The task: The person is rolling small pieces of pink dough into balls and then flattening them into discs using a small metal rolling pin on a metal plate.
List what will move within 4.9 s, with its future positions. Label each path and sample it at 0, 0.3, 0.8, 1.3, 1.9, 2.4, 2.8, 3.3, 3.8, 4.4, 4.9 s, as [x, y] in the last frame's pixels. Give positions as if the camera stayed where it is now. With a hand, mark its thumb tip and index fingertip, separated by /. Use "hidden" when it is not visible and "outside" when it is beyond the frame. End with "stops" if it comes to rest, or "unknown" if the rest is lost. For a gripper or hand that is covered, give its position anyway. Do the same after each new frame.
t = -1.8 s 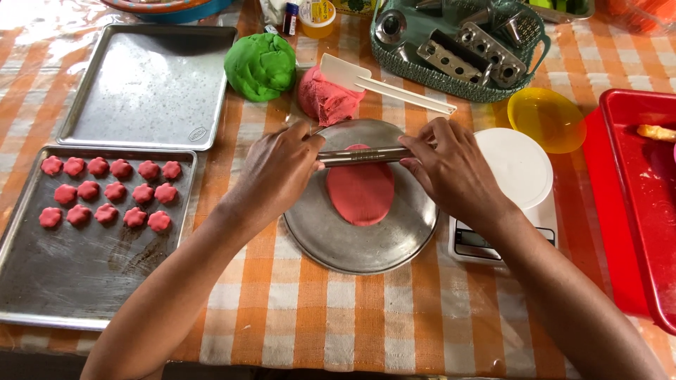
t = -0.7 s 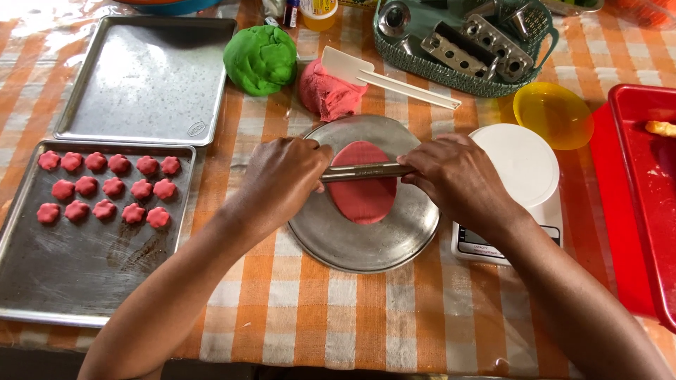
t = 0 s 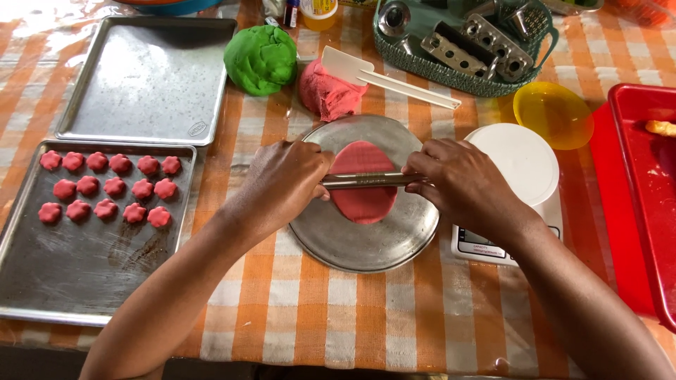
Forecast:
small metal rolling pin: [364, 180] [365, 182] [367, 190] [366, 190] [365, 193] [365, 202] [366, 207] [367, 216] [366, 207] [366, 201] [365, 194]
left hand: [328, 196]/[314, 185] [320, 193]/[306, 192] [324, 208]/[319, 183] [320, 196]/[312, 192] [316, 202]/[302, 200] [326, 222]/[308, 201] [327, 226]/[319, 204] [327, 236]/[321, 213] [322, 219]/[312, 211] [320, 212]/[311, 205] [324, 203]/[313, 198]
right hand: [409, 191]/[410, 175] [404, 183]/[405, 179] [408, 201]/[408, 183] [402, 198]/[394, 187] [409, 195]/[406, 187] [409, 212]/[411, 193] [410, 217]/[408, 199] [412, 229]/[406, 208] [408, 218]/[414, 209] [404, 206]/[408, 197] [408, 202]/[414, 191]

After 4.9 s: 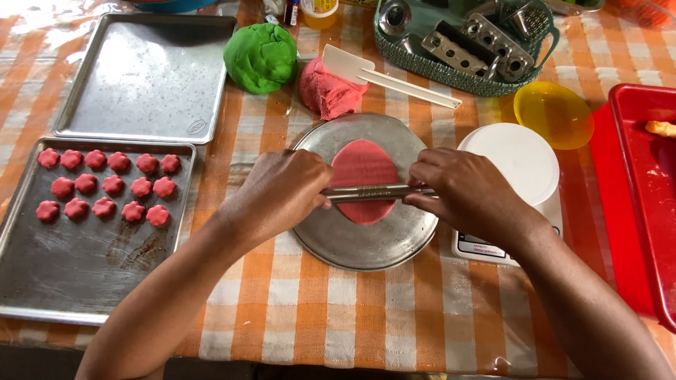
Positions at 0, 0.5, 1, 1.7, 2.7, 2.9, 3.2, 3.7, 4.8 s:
small metal rolling pin: [365, 193] [366, 187] [365, 179] [366, 174] [365, 161] [364, 156] [363, 158] [363, 153] [362, 141]
left hand: [324, 201]/[313, 196] [323, 201]/[310, 187] [320, 191]/[304, 185] [318, 188]/[308, 176] [317, 170]/[306, 170] [320, 164]/[308, 165] [315, 165]/[304, 161] [313, 167]/[306, 153] [310, 147]/[311, 154]
right hand: [409, 201]/[415, 190] [413, 202]/[416, 180] [408, 188]/[408, 171] [409, 185]/[412, 161] [405, 163]/[409, 160] [403, 158]/[406, 155] [406, 164]/[410, 154] [406, 160]/[405, 137] [408, 146]/[401, 134]

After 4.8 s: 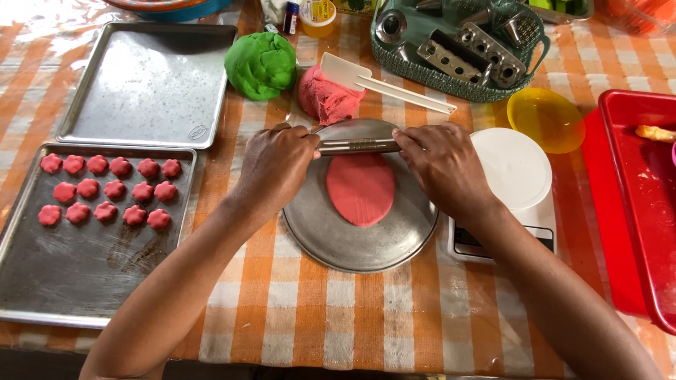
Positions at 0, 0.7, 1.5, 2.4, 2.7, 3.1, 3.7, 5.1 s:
small metal rolling pin: [359, 146] [360, 143] [362, 158] [363, 169] [362, 176] [363, 181] [361, 190] [362, 206]
left hand: [308, 152]/[309, 159] [302, 159]/[314, 140] [308, 172]/[316, 167] [322, 181]/[314, 171] [319, 189]/[310, 184] [315, 187]/[306, 187] [318, 201]/[309, 189] [321, 222]/[308, 211]
right hand: [404, 151]/[397, 139] [419, 156]/[398, 128] [406, 162]/[401, 156] [397, 175]/[401, 163] [400, 179]/[402, 171] [400, 183]/[395, 171] [401, 192]/[400, 175] [405, 212]/[407, 201]

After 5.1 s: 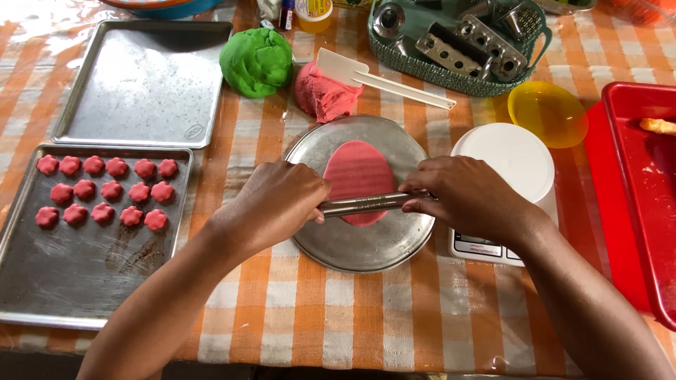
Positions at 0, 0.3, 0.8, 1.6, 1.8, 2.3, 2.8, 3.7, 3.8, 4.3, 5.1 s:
small metal rolling pin: [361, 205] [362, 212] [363, 218] [363, 195] [362, 197] [360, 184] [359, 174] [358, 168] [359, 165] [359, 158] [358, 151]
left hand: [320, 222]/[307, 211] [322, 232]/[312, 210] [326, 231]/[312, 214] [320, 213]/[310, 197] [321, 220]/[312, 193] [318, 199]/[305, 188] [319, 190]/[307, 185] [318, 180]/[305, 174] [316, 176]/[305, 177] [314, 171]/[308, 159] [319, 166]/[306, 158]
right hand: [405, 210]/[407, 199] [407, 223]/[405, 198] [407, 225]/[406, 205] [403, 200]/[406, 191] [400, 213]/[406, 176] [396, 187]/[403, 176] [394, 176]/[401, 170] [399, 172]/[400, 156] [400, 167]/[401, 157] [396, 163]/[401, 146] [403, 154]/[405, 147]

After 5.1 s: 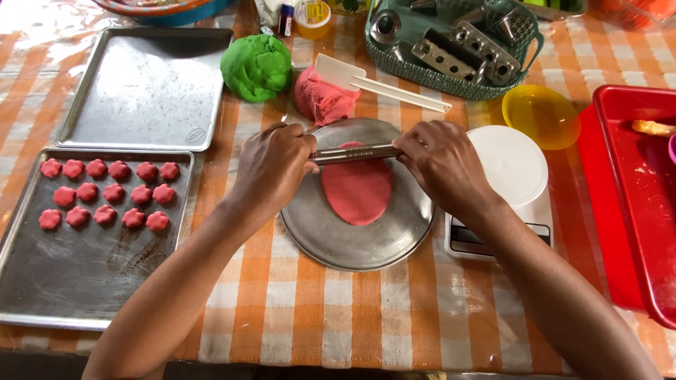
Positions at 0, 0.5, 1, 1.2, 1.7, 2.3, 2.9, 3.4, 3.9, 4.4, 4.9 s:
small metal rolling pin: [355, 153] [355, 147] [354, 142] [355, 140] [356, 148] [358, 158] [356, 165] [356, 169] [357, 175] [357, 183] [359, 191]
left hand: [317, 168]/[303, 160] [314, 162]/[306, 156] [307, 156]/[306, 147] [302, 154]/[311, 134] [312, 159]/[304, 153] [318, 166]/[315, 171] [317, 182]/[312, 176] [318, 180]/[306, 181] [322, 183]/[305, 185] [322, 197]/[311, 188] [320, 208]/[313, 190]
right hand: [399, 156]/[401, 148] [400, 153]/[394, 138] [414, 150]/[398, 136] [418, 152]/[397, 130] [413, 150]/[400, 141] [402, 156]/[397, 149] [395, 166]/[395, 160] [389, 172]/[386, 158] [387, 176]/[382, 165] [390, 189]/[390, 180] [396, 199]/[393, 187]

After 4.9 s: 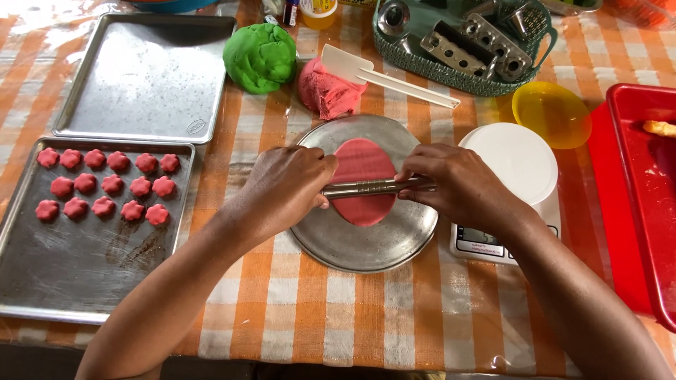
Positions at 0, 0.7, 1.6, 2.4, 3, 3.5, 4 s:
small metal rolling pin: [363, 188] [364, 195] [365, 205] [367, 216] [366, 207] [366, 198] [365, 185]
left hand: [323, 204]/[316, 186] [326, 207]/[308, 200] [325, 218]/[308, 209] [332, 234]/[323, 215] [327, 232]/[317, 203] [325, 216]/[317, 194] [320, 193]/[309, 191]
right hand: [401, 197]/[398, 185] [401, 206]/[397, 190] [405, 209]/[407, 201] [405, 225]/[406, 210] [405, 224]/[410, 193] [402, 208]/[409, 184] [403, 189]/[406, 184]

